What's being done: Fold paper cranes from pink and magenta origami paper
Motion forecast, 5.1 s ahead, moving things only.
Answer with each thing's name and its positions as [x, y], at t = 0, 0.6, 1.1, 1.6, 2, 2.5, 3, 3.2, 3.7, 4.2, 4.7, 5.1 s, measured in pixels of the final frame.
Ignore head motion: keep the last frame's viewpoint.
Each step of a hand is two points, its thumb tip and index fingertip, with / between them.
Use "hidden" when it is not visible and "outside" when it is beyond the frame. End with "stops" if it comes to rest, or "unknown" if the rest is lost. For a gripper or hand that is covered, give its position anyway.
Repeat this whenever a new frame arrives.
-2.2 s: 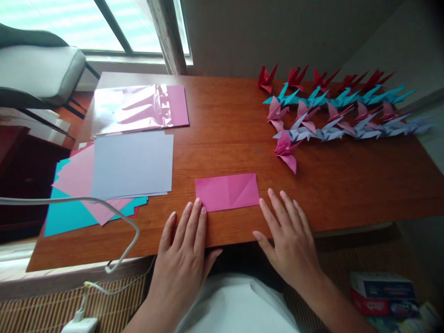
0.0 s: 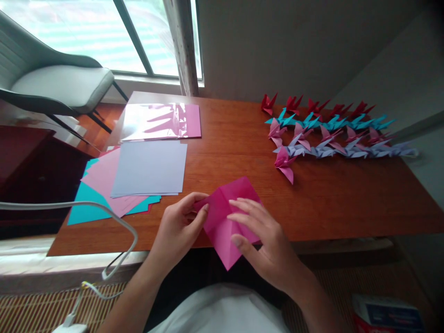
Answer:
pink origami sheet: [230, 218] [233, 215] [230, 212] [233, 215] [233, 220] [237, 211] [235, 209] [235, 211] [236, 209] [237, 207] stops
left hand: [212, 206]/[213, 203] [218, 209]/[223, 194] [211, 203]/[213, 200] [210, 204]/[216, 202] [212, 204]/[212, 200] [214, 203]/[218, 201] [211, 198]/[213, 195] [216, 200]/[215, 187] [208, 196]/[210, 190] [218, 208]/[226, 201] [222, 214]/[234, 194] [233, 202]/[231, 191]
right hand: [232, 236]/[226, 219] [253, 208]/[252, 187] [253, 212]/[255, 188] [256, 206]/[255, 190] [255, 210]/[248, 202] [257, 210]/[250, 204] [258, 205]/[249, 199] [256, 204]/[254, 188] [255, 208]/[266, 179] [253, 208]/[257, 186] [259, 206]/[253, 186] [249, 210]/[247, 194]

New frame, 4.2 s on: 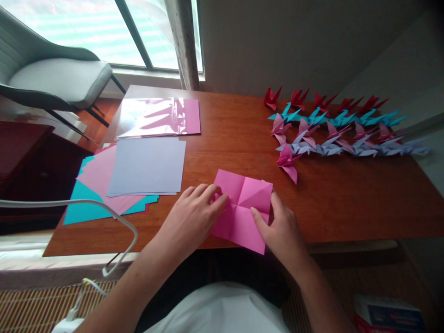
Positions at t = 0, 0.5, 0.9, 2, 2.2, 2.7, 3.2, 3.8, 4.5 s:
left hand: [217, 208]/[226, 201] [222, 214]/[235, 193] [233, 203]/[232, 191] [235, 195]/[226, 163] [234, 193]/[227, 163] stops
right hand: [254, 208]/[259, 185] [260, 206]/[255, 186] [249, 210]/[248, 194] [261, 195]/[257, 191] [259, 198]/[254, 186] [259, 199]/[253, 184] [253, 210]/[240, 197] [245, 214]/[232, 204] [253, 195]/[248, 181]

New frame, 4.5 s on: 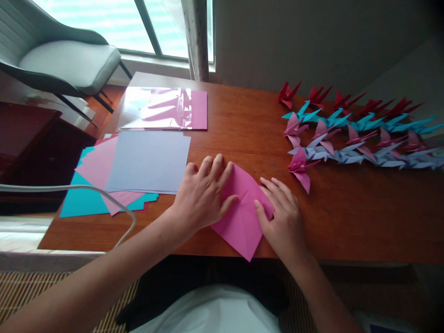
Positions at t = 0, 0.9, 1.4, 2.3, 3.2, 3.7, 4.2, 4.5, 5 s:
left hand: [237, 194]/[234, 163] [233, 193]/[231, 165] [234, 193]/[231, 164] [233, 192]/[232, 164] [236, 209]/[241, 192] [240, 218]/[245, 194] stops
right hand: [259, 201]/[255, 186] [263, 200]/[257, 184] [260, 212]/[245, 199] [257, 214]/[243, 205] [257, 214]/[243, 205] [256, 236]/[245, 203] [237, 169]/[236, 168] [232, 162]/[236, 164] [232, 161]/[236, 164]

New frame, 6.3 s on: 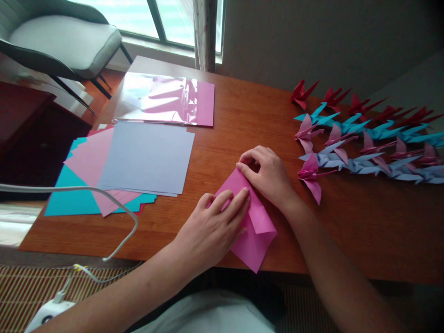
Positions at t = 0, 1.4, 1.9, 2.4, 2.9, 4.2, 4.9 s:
pink origami sheet: [249, 220] [249, 219] [249, 220] [249, 218] [248, 218] [245, 214] [243, 213]
left hand: [243, 225]/[250, 200] [241, 225]/[252, 202] [241, 225]/[250, 202] [241, 224]/[251, 202] [242, 222]/[251, 200] [239, 218]/[248, 197] [232, 212]/[244, 193]
right hand: [239, 163]/[242, 166] [257, 194]/[259, 194] [243, 172]/[250, 175] [235, 157]/[247, 164] [252, 189]/[259, 187] [232, 156]/[241, 157] [248, 189]/[256, 182]

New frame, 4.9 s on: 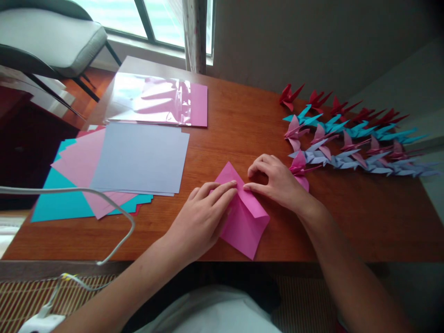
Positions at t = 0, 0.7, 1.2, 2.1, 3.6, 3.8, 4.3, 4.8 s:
pink origami sheet: [239, 209] [237, 208] [240, 210] [238, 209] [235, 203] [236, 204] [230, 206] [228, 208]
left hand: [228, 208]/[239, 191] [222, 209]/[230, 195] [225, 211]/[234, 193] [228, 209]/[241, 189] [214, 204]/[219, 183] [216, 201]/[211, 173] [214, 192]/[204, 168] [213, 194]/[205, 191]
right hand: [243, 186]/[250, 179] [243, 185]/[250, 180] [247, 177]/[250, 180] [243, 179]/[250, 179] [259, 186]/[256, 173] [260, 188]/[252, 176] [240, 201]/[240, 185] [238, 204]/[234, 185]

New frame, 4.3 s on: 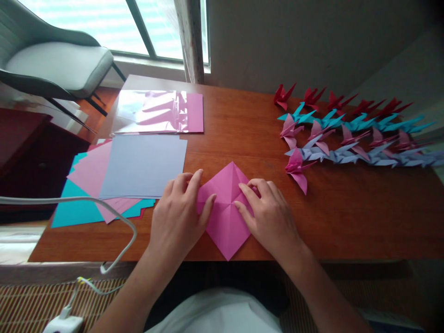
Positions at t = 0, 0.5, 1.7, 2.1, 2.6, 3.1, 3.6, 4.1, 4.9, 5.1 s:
pink origami sheet: [229, 207] [226, 209] [227, 210] [228, 212] [231, 215] [232, 216] [234, 217] [235, 219] [235, 223] [235, 223]
left hand: [212, 194]/[202, 171] [212, 196]/[204, 194] [215, 205]/[207, 181] [216, 215]/[220, 185] [235, 222]/[224, 186] [242, 232]/[228, 192] [248, 235]/[231, 193] [247, 232]/[231, 193] [242, 232]/[231, 193] [246, 232]/[231, 194]
right hand: [238, 201]/[239, 186] [237, 204]/[232, 186] [236, 204]/[231, 189] [233, 206]/[225, 193] [231, 190]/[220, 172] [235, 192]/[225, 175] [236, 192]/[227, 175] [232, 193]/[223, 174] [230, 189]/[223, 172] [229, 185]/[224, 168]

